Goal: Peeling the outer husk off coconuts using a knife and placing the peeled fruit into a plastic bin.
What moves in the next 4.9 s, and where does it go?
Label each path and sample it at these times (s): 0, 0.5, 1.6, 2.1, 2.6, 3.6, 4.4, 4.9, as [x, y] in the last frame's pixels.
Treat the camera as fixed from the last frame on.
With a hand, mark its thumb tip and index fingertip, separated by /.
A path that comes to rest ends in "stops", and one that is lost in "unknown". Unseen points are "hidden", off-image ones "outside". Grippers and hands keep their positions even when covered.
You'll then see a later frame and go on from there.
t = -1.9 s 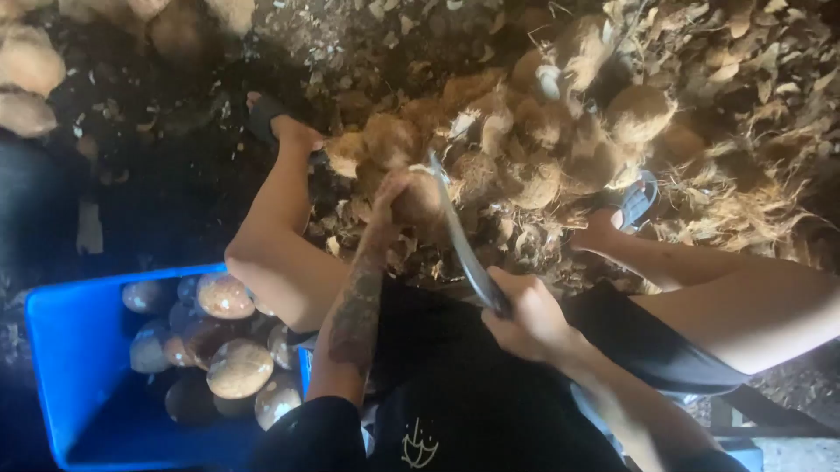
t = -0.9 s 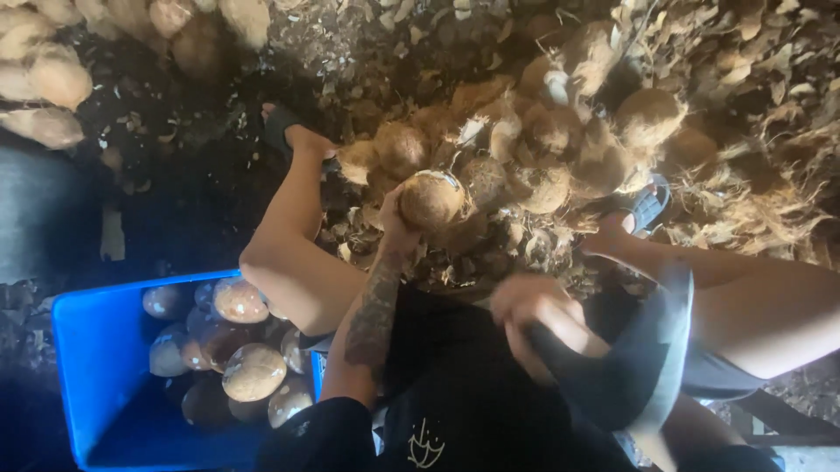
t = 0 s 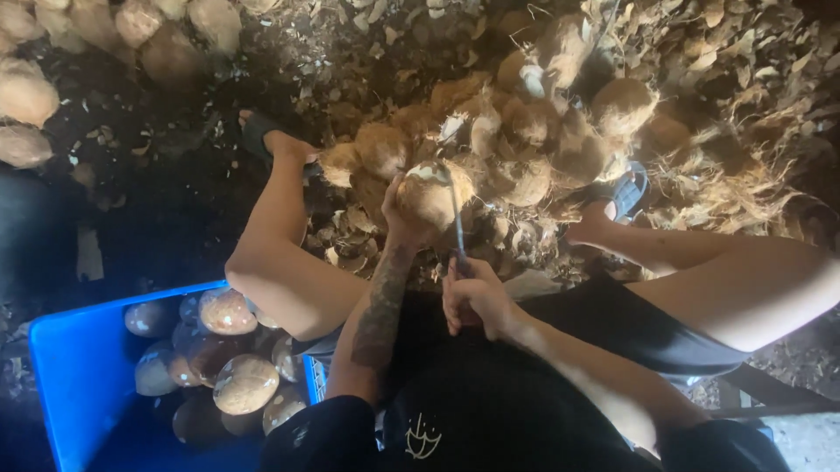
partly peeled brown coconut: [432, 195] [416, 202] [406, 205] [412, 216] [413, 214] [410, 206] stops
curved machete knife: [458, 229] [506, 279] [709, 327] [459, 239] [690, 367] [448, 246] [512, 223] [460, 236]
left hand: [445, 214]/[405, 177] [390, 177]/[408, 183] [366, 189]/[398, 186] [381, 191]/[403, 190] [383, 185]/[403, 187] [365, 188]/[398, 184] [370, 186]/[397, 188] [386, 195]/[394, 183]
right hand: [451, 299]/[458, 297] [493, 278]/[487, 256] [531, 345]/[548, 335] [480, 294]/[477, 290] [488, 325]/[496, 335] [468, 300]/[469, 272] [499, 287]/[501, 295] [493, 288]/[476, 281]

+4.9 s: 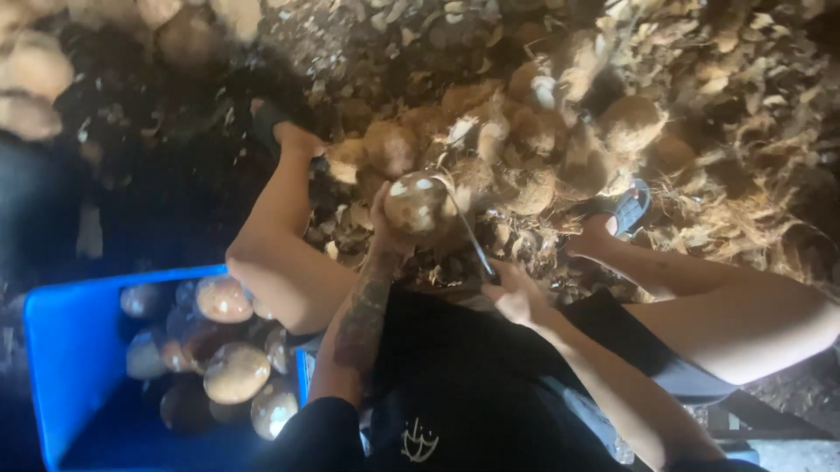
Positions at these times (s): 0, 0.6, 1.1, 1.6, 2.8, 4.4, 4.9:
curved machete knife: [471, 236] [480, 250] [504, 250] [482, 225] [507, 224] [555, 353] [464, 230]
left hand: [399, 190]/[408, 179] [382, 173]/[413, 176] [398, 178]/[420, 185] [386, 177]/[410, 186] [351, 190]/[391, 185] [388, 176]/[415, 183] [405, 165]/[424, 180]
right hand: [501, 290]/[484, 283] [496, 280]/[494, 277] [496, 296]/[493, 296] [497, 291]/[493, 286] [504, 268]/[500, 268] [502, 286]/[491, 282] [476, 284]/[483, 266]

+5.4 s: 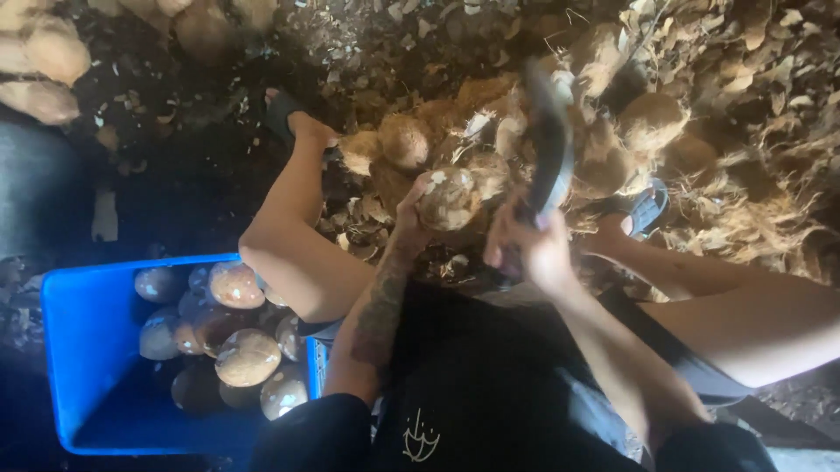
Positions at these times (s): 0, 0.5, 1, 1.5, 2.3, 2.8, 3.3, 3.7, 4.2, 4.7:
partly peeled brown coconut: [448, 198] [430, 197] [441, 198] [428, 196] [431, 194] [433, 193] [419, 196] [417, 196] [425, 191] [428, 201]
curved machete knife: [550, 157] [482, 233] [511, 191] [552, 191] [510, 234] [482, 214] [469, 229] [532, 284] [462, 232] [471, 228]
left hand: [420, 166]/[439, 176] [403, 187]/[418, 190] [405, 168]/[421, 190] [422, 206]/[415, 175] [408, 176]/[422, 159] [404, 188]/[427, 175] [388, 171]/[405, 172] [384, 172]/[405, 186] [402, 167]/[414, 173] [405, 157]/[428, 178]
right hand: [503, 235]/[515, 219] [507, 285]/[500, 272] [507, 259]/[502, 250] [523, 273]/[523, 259] [505, 274]/[500, 275] [497, 275]/[499, 265] [480, 282]/[476, 257] [495, 306]/[501, 293] [483, 283]/[485, 260] [481, 277]/[483, 272]

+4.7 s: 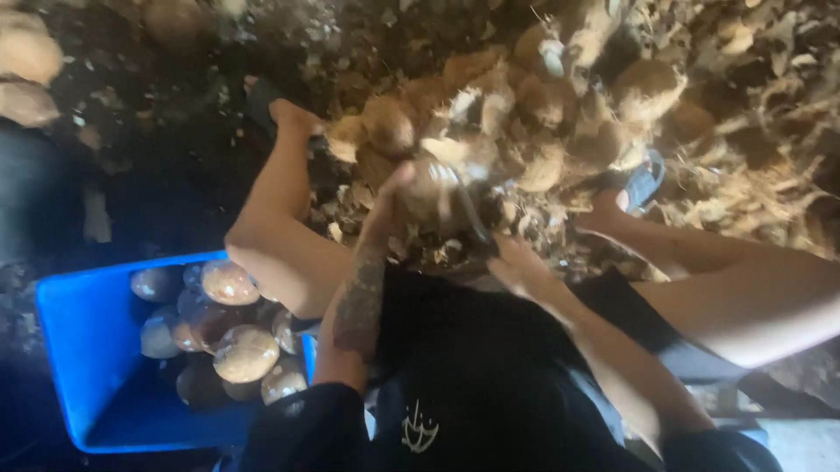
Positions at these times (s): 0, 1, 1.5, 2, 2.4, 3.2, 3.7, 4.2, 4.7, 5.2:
partly peeled brown coconut: [429, 191] [433, 188] [426, 183] [448, 190] [440, 189] [423, 190] [426, 180] [432, 173] [424, 177] [422, 180]
curved machete knife: [474, 218] [483, 227] [474, 225] [515, 245] [478, 215] [601, 197] [467, 220] [557, 262] [463, 215] [533, 237]
left hand: [404, 147]/[429, 168] [408, 159]/[419, 179] [390, 165]/[412, 177] [424, 154]/[436, 171] [446, 206]/[422, 167] [392, 157]/[417, 169] [392, 152]/[424, 157] [405, 149]/[415, 154] [396, 160]/[414, 156] [408, 167]/[412, 159]
right hand: [484, 267]/[487, 262] [495, 290]/[492, 288] [496, 278]/[497, 252] [493, 274]/[488, 279] [493, 270]/[494, 251] [508, 269]/[519, 275] [481, 269]/[485, 247] [511, 303]/[516, 295] [480, 262]/[484, 245] [494, 255]/[515, 220]

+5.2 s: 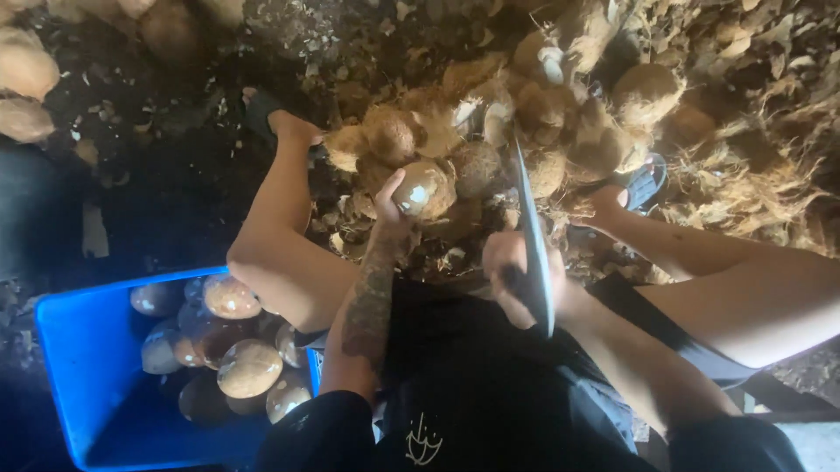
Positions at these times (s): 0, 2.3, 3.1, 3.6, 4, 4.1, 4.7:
partly peeled brown coconut: [424, 190] [434, 190] [449, 192] [436, 192] [438, 186] [434, 187] [441, 189]
curved machete knife: [534, 249] [476, 216] [511, 232] [485, 233] [482, 226] [477, 216] [481, 210]
left hand: [409, 178]/[413, 169] [422, 168]/[424, 167] [436, 187]/[433, 159] [394, 165]/[418, 165] [409, 167]/[415, 166] [409, 170]/[415, 167] [424, 166]/[422, 154]
right hand: [496, 268]/[516, 232] [488, 265]/[487, 250] [497, 292]/[503, 301] [500, 278]/[503, 257] [504, 274]/[502, 249] [490, 267]/[493, 241] [470, 268]/[477, 270]

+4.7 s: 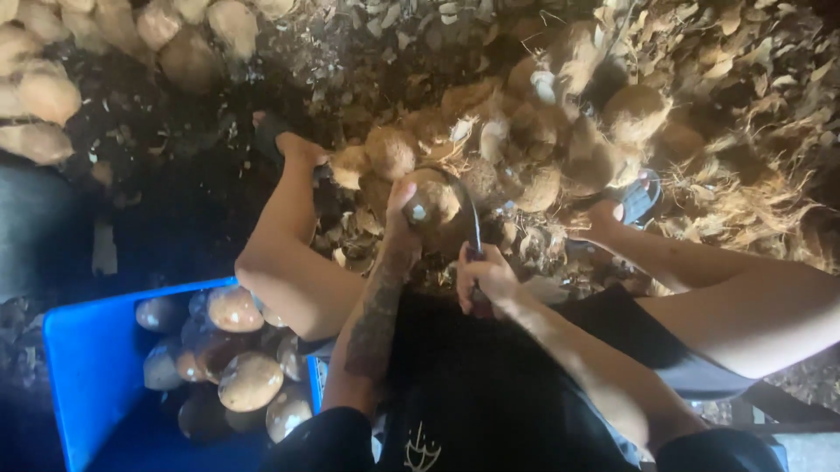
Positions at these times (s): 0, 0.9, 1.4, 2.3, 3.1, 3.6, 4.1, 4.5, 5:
partly peeled brown coconut: [430, 199] [422, 199] [435, 209] [434, 198] [442, 195] [424, 204] [425, 203] [433, 217] [427, 207]
curved machete knife: [470, 216] [489, 225] [477, 240] [583, 158] [511, 161] [463, 236] [552, 348] [501, 240] [631, 361]
left hand: [413, 177]/[412, 166] [391, 167]/[415, 176] [432, 192]/[421, 175] [413, 186]/[421, 175] [415, 191]/[429, 190] [407, 190]/[406, 175] [409, 197]/[413, 181] [419, 202]/[416, 190] [408, 187]/[408, 184]
right hand: [461, 273]/[468, 275] [503, 280]/[493, 269] [493, 290]/[493, 267] [508, 267]/[520, 261] [474, 245]/[478, 250] [485, 296]/[486, 261] [520, 299]/[496, 291] [508, 271]/[504, 276] [503, 284]/[503, 298]

